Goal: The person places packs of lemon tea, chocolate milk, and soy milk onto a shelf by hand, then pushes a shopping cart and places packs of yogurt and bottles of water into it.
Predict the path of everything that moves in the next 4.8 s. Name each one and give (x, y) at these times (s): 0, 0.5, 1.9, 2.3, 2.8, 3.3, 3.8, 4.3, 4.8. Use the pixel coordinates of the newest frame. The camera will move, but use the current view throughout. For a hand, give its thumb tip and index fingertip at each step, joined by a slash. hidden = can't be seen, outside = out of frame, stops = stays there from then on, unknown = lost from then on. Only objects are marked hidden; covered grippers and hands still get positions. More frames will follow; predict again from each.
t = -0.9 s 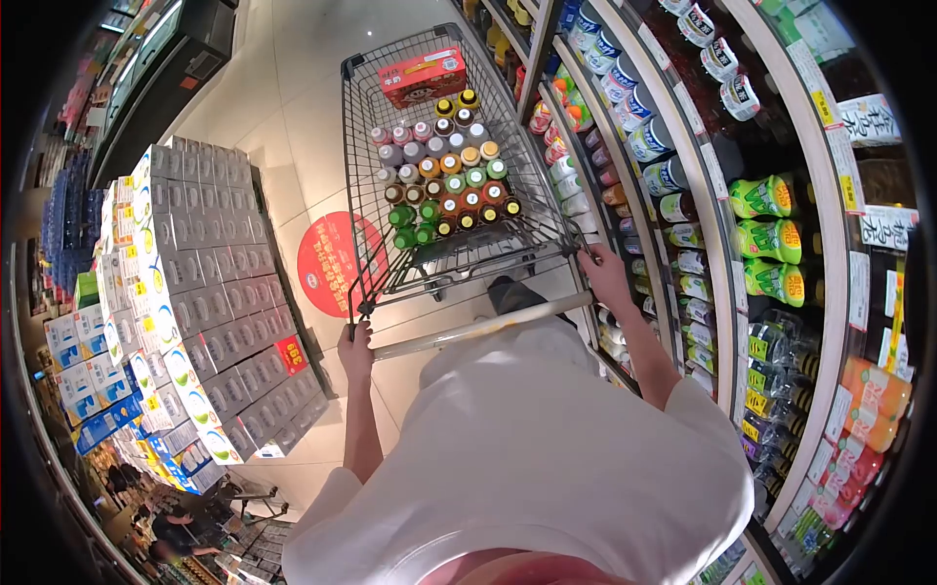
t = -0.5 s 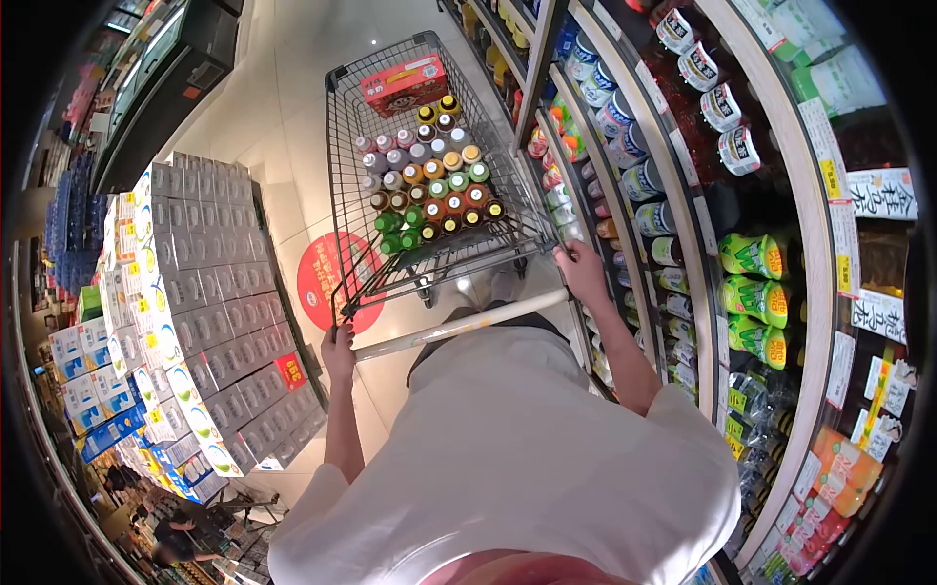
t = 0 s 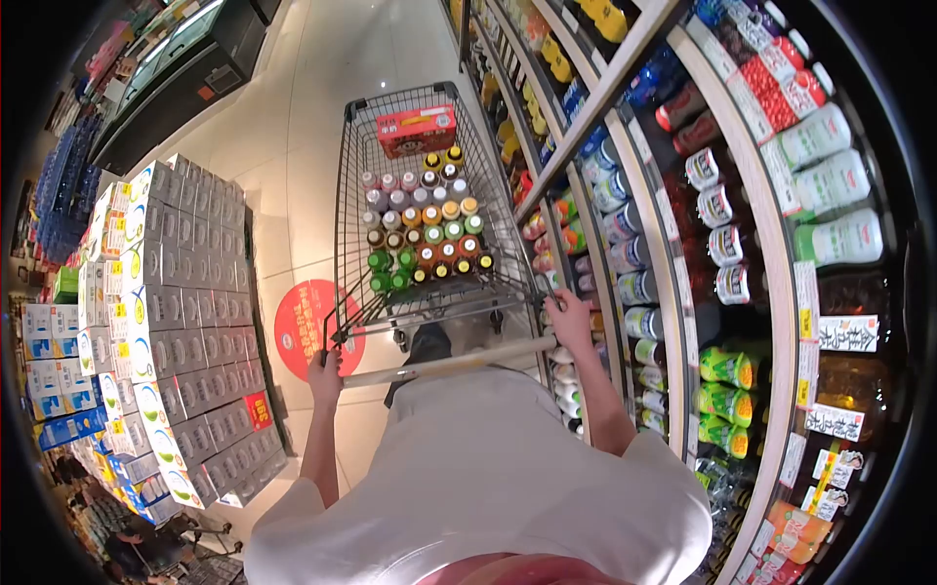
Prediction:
wire shopping cart loaded with drinks: (422, 234) (389, 183) (382, 89) (379, 70) (367, 51) (359, 36) (361, 22) (370, 3) outside
left hand: (332, 350)/(337, 352) (331, 303)/(330, 313) (302, 179)/(302, 191) (303, 151)/(300, 162) (302, 119)/(301, 130) (308, 95)/(304, 101) (312, 72)/(309, 76) (309, 57)/(308, 62) (308, 47)/(308, 55)
right hand: (548, 299)/(554, 294) (538, 249)/(547, 249) (491, 133)/(498, 139) (486, 108)/(493, 113) (473, 76)/(481, 82) (468, 55)/(478, 57) (459, 34)/(469, 36) (444, 14)/(453, 17) (442, 5)/(448, 9)

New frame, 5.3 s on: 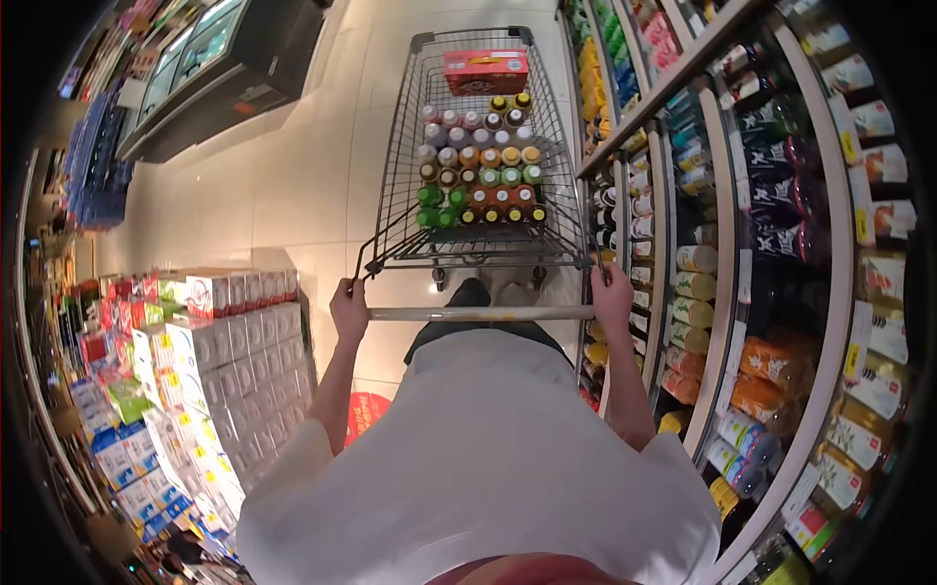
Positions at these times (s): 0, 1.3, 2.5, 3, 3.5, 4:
wire shopping cart loaded with drinks: (479, 168) (443, 131) (438, 125) (453, 131) (457, 124) (456, 123)
left hand: (358, 281)/(359, 288) (354, 239)/(355, 239) (351, 239)/(344, 232) (421, 128)/(419, 102) (430, 100)/(430, 98) (416, 78)/(424, 71)
right hand: (592, 269)/(598, 266) (587, 224)/(598, 221) (585, 222)/(596, 221) (581, 233)/(597, 227) (570, 229)/(595, 221) (571, 231)/(596, 226)

